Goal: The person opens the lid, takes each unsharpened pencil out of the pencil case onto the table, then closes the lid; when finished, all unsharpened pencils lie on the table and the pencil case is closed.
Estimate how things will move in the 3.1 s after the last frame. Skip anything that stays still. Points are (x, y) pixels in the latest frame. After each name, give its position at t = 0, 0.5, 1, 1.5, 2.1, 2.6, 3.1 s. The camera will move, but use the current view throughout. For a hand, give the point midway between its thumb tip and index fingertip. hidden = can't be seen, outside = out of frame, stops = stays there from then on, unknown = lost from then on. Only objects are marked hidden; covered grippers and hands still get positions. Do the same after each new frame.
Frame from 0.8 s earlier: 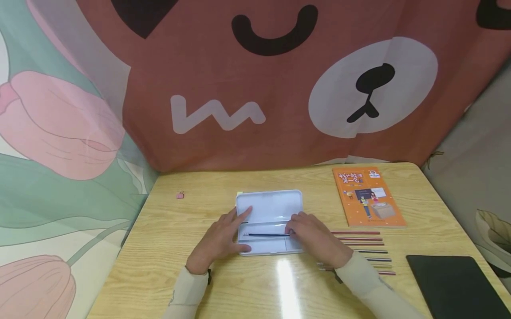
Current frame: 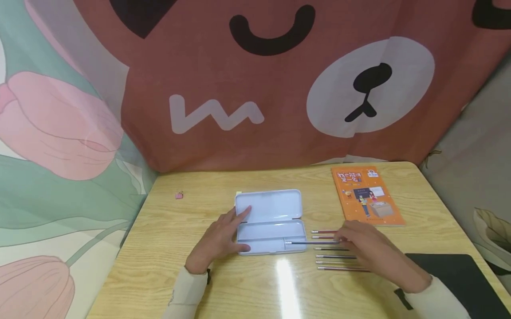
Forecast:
dark blue pencil: (315, 243) (349, 272) (351, 275) stops
left hand: (252, 228) (252, 228) (252, 228) (251, 228) (247, 217) (250, 218) (250, 221)
right hand: (340, 246) (378, 275) (378, 280) (379, 281) (331, 228) (293, 217) (294, 219)

